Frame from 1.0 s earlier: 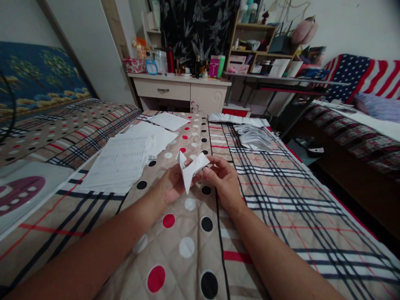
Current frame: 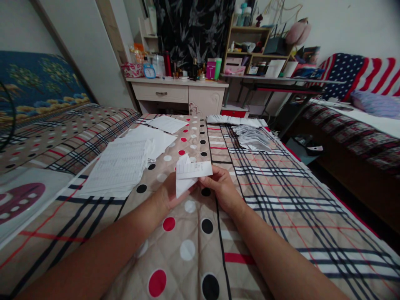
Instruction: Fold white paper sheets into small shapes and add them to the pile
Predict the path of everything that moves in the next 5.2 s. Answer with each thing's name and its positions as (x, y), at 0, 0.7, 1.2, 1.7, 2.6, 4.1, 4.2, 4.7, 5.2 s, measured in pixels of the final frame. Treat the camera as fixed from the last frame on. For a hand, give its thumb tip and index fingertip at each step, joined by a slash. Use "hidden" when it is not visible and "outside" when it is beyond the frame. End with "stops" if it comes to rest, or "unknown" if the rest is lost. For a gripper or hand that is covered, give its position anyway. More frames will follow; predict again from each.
small folded white paper: (189, 173) (198, 170) (201, 180) (202, 182) (207, 186) (202, 184) stops
left hand: (195, 167)/(195, 166) (197, 167)/(194, 150) (201, 173)/(203, 168) (202, 178)/(206, 175) (204, 178)/(200, 177) (191, 184)/(195, 187) (191, 185)/(195, 188) (189, 184)/(195, 192) (186, 185)/(194, 193)
right hand: (199, 178)/(196, 173) (207, 168)/(208, 173) (205, 169)/(208, 176) (207, 171)/(214, 181) (207, 167)/(211, 176) (213, 183)/(207, 188) (215, 184)/(206, 189) (215, 188)/(208, 194) (213, 190)/(207, 195)

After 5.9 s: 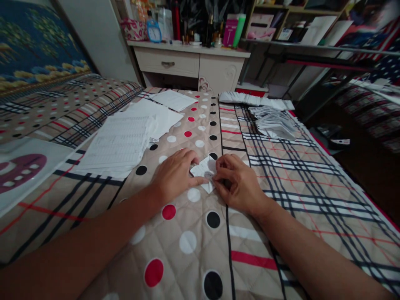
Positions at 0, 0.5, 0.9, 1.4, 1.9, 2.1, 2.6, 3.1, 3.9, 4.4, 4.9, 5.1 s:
small folded white paper: (206, 172) (208, 168) (209, 173) (211, 182) (214, 180) (216, 181) (216, 180) (217, 181) (214, 178) (212, 183) (205, 185) (202, 184)
left hand: (205, 180)/(198, 166) (206, 177)/(195, 175) (205, 182)/(192, 181) (207, 188)/(194, 184) (201, 186)/(192, 186) (199, 186)/(198, 172) (198, 182)/(201, 172) (192, 179)/(197, 173) (194, 177)/(200, 161) (197, 178)/(198, 183) (191, 172)/(192, 188) (186, 168)/(185, 184)
right hand: (217, 182)/(215, 182) (212, 178)/(217, 161) (212, 186)/(218, 183) (217, 190)/(222, 199) (220, 185)/(224, 191) (221, 186)/(227, 193) (219, 186)/(222, 188) (218, 186)/(222, 190) (219, 182)/(224, 191) (215, 188)/(224, 198) (220, 188)/(215, 194) (218, 192)/(215, 195)

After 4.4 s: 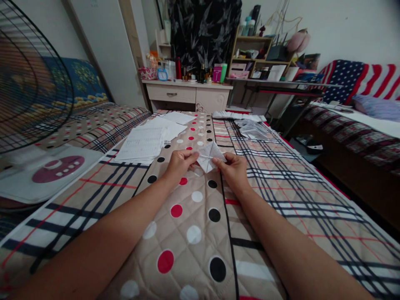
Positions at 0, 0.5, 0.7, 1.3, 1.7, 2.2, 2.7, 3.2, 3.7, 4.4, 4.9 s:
small folded white paper: (210, 157) (206, 156) (204, 156) (203, 156) (213, 136) (206, 132) (206, 144) (207, 149) (207, 153) (207, 156) (206, 159)
left hand: (201, 153)/(201, 161) (198, 147)/(198, 163) (194, 147)/(193, 161) (190, 142)/(197, 155) (215, 142)/(211, 133) (205, 136)/(204, 140) (207, 147)/(201, 151) (205, 152)/(202, 147) (206, 154)/(204, 152) (205, 153)/(203, 151) (200, 153)/(203, 156)
right hand: (212, 159)/(218, 166) (215, 154)/(212, 162) (214, 155)/(212, 162) (213, 154)/(210, 160) (220, 133)/(221, 128) (219, 126)/(223, 124) (209, 145)/(211, 139) (210, 152)/(210, 146) (209, 155)/(212, 153) (209, 152)/(209, 152) (214, 157)/(209, 160)

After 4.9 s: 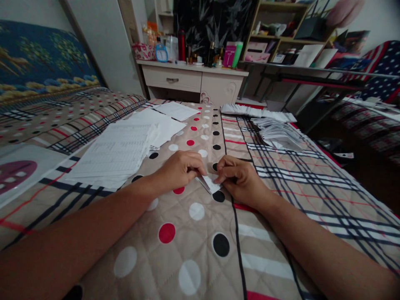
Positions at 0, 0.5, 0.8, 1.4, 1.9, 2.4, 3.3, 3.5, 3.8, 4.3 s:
left hand: (201, 170)/(207, 177) (203, 175)/(209, 182) (206, 174)/(211, 178) (202, 174)/(208, 182) (201, 175)/(207, 185) (206, 179)/(209, 185) (201, 184)/(208, 194) (202, 184)/(208, 195) (204, 188)/(209, 196) (210, 187)/(198, 174)
right hand: (224, 180)/(215, 186) (229, 183)/(219, 189) (232, 181)/(218, 180) (225, 177)/(215, 187) (224, 180)/(216, 189) (223, 181)/(218, 191) (227, 183)/(218, 192) stops

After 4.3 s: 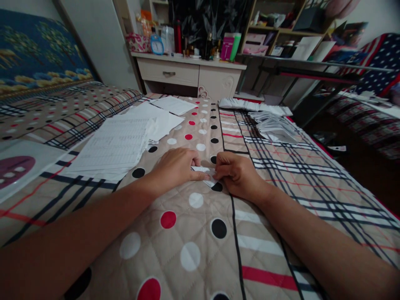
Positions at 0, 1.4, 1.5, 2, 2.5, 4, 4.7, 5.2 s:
small folded white paper: (208, 176) (208, 160) (207, 160) (205, 162) (208, 164) (210, 160) (208, 157) (214, 168)
left hand: (208, 178)/(196, 166) (212, 160)/(198, 158) (213, 161)/(199, 158) (213, 162)/(211, 163) (208, 157)/(210, 158) (193, 149)/(202, 150) (194, 143)/(200, 144) (204, 140)/(207, 159)
right hand: (224, 175)/(217, 182) (214, 162)/(213, 164) (215, 161)/(215, 166) (215, 164)/(212, 168) (218, 161)/(215, 165) (229, 146)/(217, 152) (212, 170)/(210, 149) (216, 159)/(222, 171)

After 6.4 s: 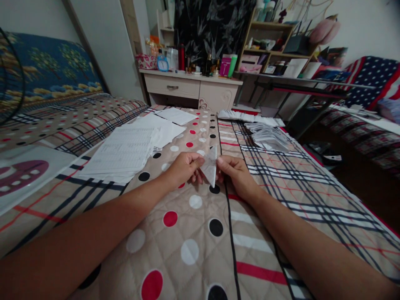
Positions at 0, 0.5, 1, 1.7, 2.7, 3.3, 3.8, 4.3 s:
small folded white paper: (210, 167) (210, 165) (216, 167) (217, 170) (205, 163) (205, 169) (203, 176) (208, 159)
left hand: (207, 160)/(206, 170) (206, 158)/(206, 167) (204, 165)/(214, 148) (209, 178)/(212, 173) (213, 171)/(212, 152) (213, 162)/(212, 163) (210, 166)/(209, 171) (210, 158)/(205, 159)
right hand: (218, 156)/(217, 174) (215, 163)/(217, 175) (213, 164)/(218, 170) (217, 163)/(224, 172) (212, 164)/(216, 157) (211, 165)/(217, 165) (207, 169)/(211, 171) (212, 160)/(215, 167)

